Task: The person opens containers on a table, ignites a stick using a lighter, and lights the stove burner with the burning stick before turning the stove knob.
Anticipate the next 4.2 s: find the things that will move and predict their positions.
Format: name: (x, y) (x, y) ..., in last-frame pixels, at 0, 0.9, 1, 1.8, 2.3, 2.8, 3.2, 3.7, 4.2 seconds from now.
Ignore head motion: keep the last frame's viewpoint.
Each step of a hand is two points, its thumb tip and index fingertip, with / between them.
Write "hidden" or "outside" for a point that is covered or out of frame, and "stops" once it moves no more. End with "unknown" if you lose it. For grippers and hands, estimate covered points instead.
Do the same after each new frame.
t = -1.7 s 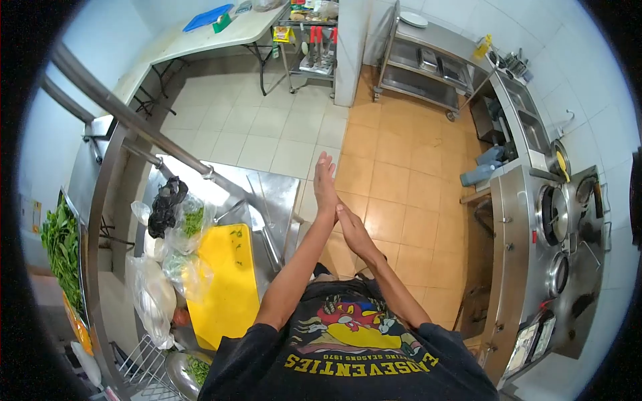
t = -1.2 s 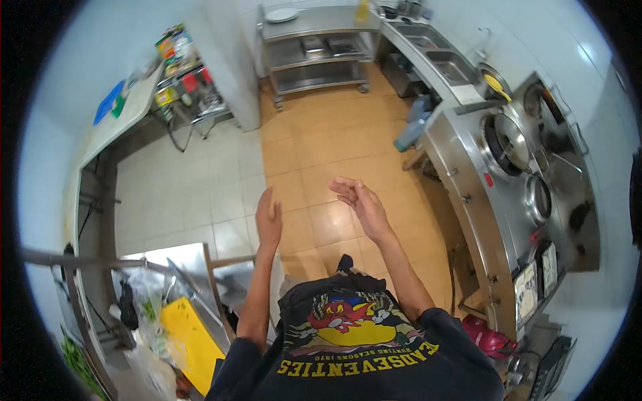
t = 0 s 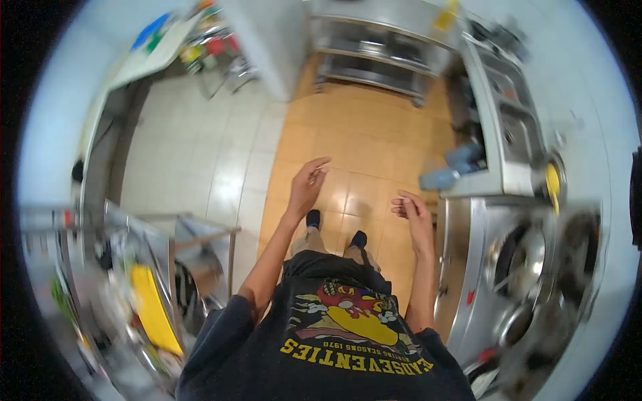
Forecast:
left hand: (324, 170)/(327, 160) (195, 268)/(194, 259) (190, 261)/(189, 253) (152, 144)/(154, 140) (150, 75)/(153, 70) (148, 36)/(155, 34) (158, 19)/(164, 16) (169, 17)/(171, 14) (173, 21)/(175, 17)
right hand: (407, 198)/(399, 193) (222, 224)/(221, 221) (220, 217)/(218, 215) (178, 97)/(178, 100) (166, 58)/(168, 61) (155, 47)/(162, 45) (159, 27)/(160, 34) outside outside

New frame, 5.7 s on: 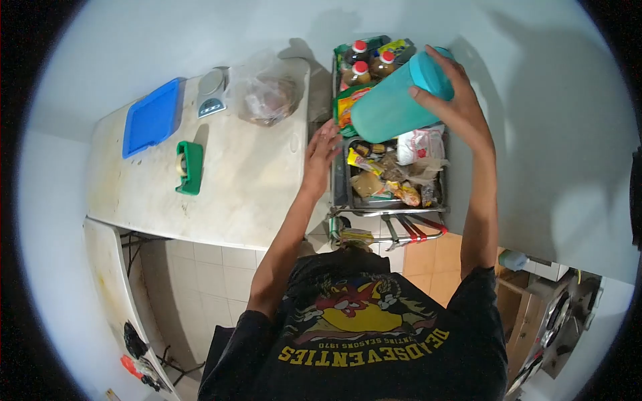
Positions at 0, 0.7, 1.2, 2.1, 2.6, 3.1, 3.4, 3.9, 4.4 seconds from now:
teal plastic container with white powder: (394, 106) (247, 198) (238, 197) (233, 204) (230, 197) (223, 198) (242, 193) (227, 191) (231, 175)
round teal lid: (431, 76) (239, 198) (241, 200) (229, 214) (228, 203) (220, 205) (227, 172) (293, 163) (288, 167)
left hand: (325, 131)/(330, 122) (231, 187)/(261, 183) (215, 186)/(239, 175) (223, 185)/(253, 188) (217, 181)/(241, 177) (214, 179)/(240, 181) (210, 183)/(235, 184) (198, 188)/(222, 184) (203, 178)/(224, 171)
right hand: (412, 95)/(432, 51) (238, 216)/(224, 181) (234, 223)/(241, 169) (244, 241)/(210, 210) (233, 233)/(213, 185) (240, 232)/(199, 202) (228, 199)/(231, 149) (309, 151)/(301, 155) (253, 165)/(250, 168)

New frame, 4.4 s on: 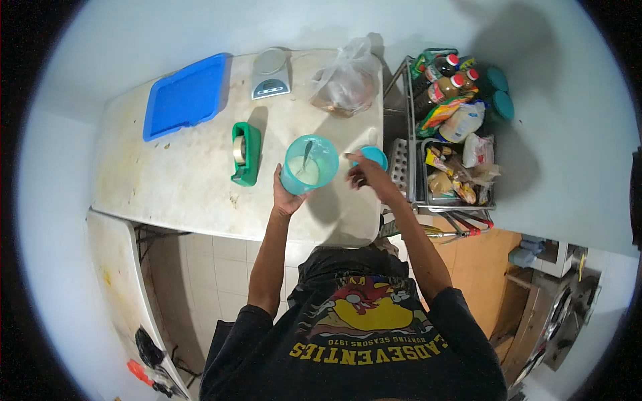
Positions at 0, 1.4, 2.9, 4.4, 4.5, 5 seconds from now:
teal plastic container with white powder: (308, 165) (299, 138) stops
teal plastic container with brown seasoning: (496, 109) (496, 109) (509, 115) (363, 182) (365, 183) (369, 177)
round teal lid: (504, 104) (504, 104) (521, 100) (406, 171) stops
left hand: (277, 166)/(301, 161) (301, 163)/(298, 159) (424, 152)/(418, 143) (320, 179)/(337, 163) (322, 175)/(341, 162) (325, 170)/(350, 159)
right hand: (358, 157)/(345, 159) (495, 134)/(486, 131) (510, 108)/(530, 93) (388, 182)/(406, 141) (392, 185)/(407, 145) (399, 199)/(409, 144)

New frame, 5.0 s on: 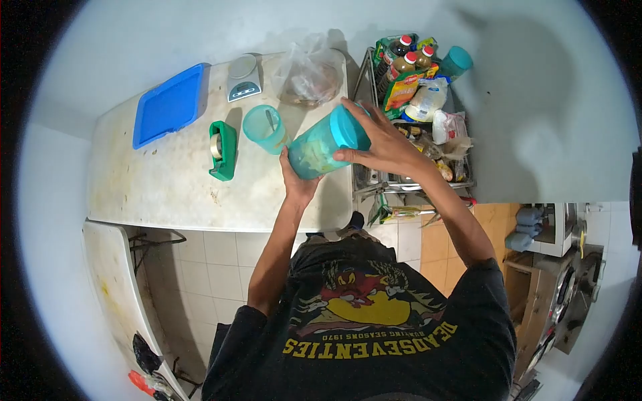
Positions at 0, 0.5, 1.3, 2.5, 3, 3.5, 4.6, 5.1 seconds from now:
teal plastic container with brown seasoning: (320, 147) (308, 162) (295, 171) (279, 183) (273, 191) (280, 170) (265, 166) (265, 166)
round teal lid: (349, 130) (334, 147) (319, 168) (332, 136) (307, 126) stops
left hand: (282, 147)/(307, 138) (277, 158)/(303, 150) (273, 157)/(302, 153) (244, 174)/(271, 165) (238, 184)/(263, 174) (255, 170)/(275, 163) (246, 184)/(253, 182) (305, 166)/(309, 163)
right hand: (340, 155)/(346, 107) (332, 172)/(322, 128) (333, 192)/(300, 163) (347, 121)/(339, 125) (315, 124)/(316, 131) (298, 159)/(294, 159) (319, 152)/(315, 151) (417, 129)/(405, 126)

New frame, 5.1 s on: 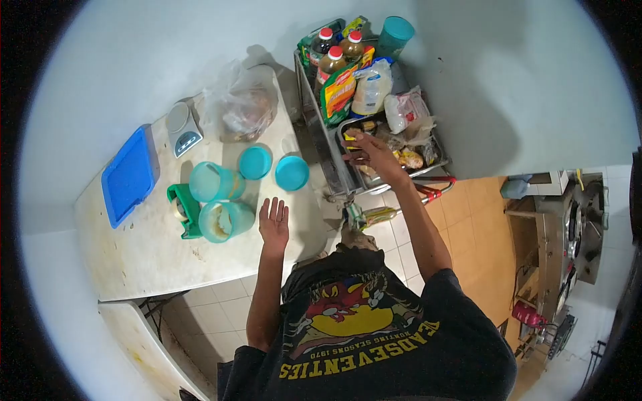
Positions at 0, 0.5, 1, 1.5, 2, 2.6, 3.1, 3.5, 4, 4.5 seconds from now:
teal plastic container with white powder: (392, 40) (392, 40) (390, 46) (393, 53) (423, 40) (306, 197) (281, 244) (277, 248) (269, 245) (262, 252)
round teal lid: (398, 28) (398, 28) (392, 27) (396, 35) (446, 17) (332, 176) (297, 249) (291, 248) (282, 241) (273, 253)
left hand: (263, 207)/(267, 199) (306, 136)/(307, 130) (312, 143)/(311, 137) (308, 160)/(306, 153) (336, 132)/(337, 123) (262, 209)/(287, 189) (251, 235)/(279, 222) (248, 242)/(274, 228) (240, 244)/(264, 230) (236, 249)/(259, 234)
right hand: (362, 136)/(350, 134) (406, 49)/(407, 47) (379, 40)/(390, 20) (384, 47)/(395, 24) (435, 27)/(446, 1) (319, 187)/(322, 141) (303, 263)/(275, 238) (301, 274)/(271, 241) (286, 265)/(263, 218) (282, 276)/(257, 236)

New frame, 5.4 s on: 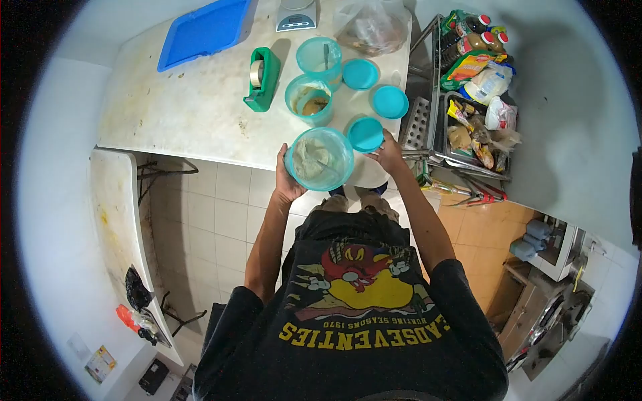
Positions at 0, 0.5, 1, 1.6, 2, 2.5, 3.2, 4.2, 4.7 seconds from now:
teal plastic container with white powder: (320, 159) (337, 156) (364, 137) (369, 99) (352, 93) stops
left hand: (281, 146)/(314, 144) (299, 141)/(329, 142) (326, 123)/(354, 126) (289, 128)/(301, 125) (279, 95)/(281, 94) (281, 100)/(279, 92) (261, 100)/(265, 97) (273, 99)/(273, 92) (274, 100)/(272, 93)
right hand: (384, 127)/(374, 129) (385, 130)/(377, 136) (402, 127)/(391, 128) (393, 92)/(389, 85) (373, 86)/(371, 80) (373, 85)/(375, 83) (371, 81)/(374, 79) (347, 41)/(349, 41) (377, 85)/(379, 88)

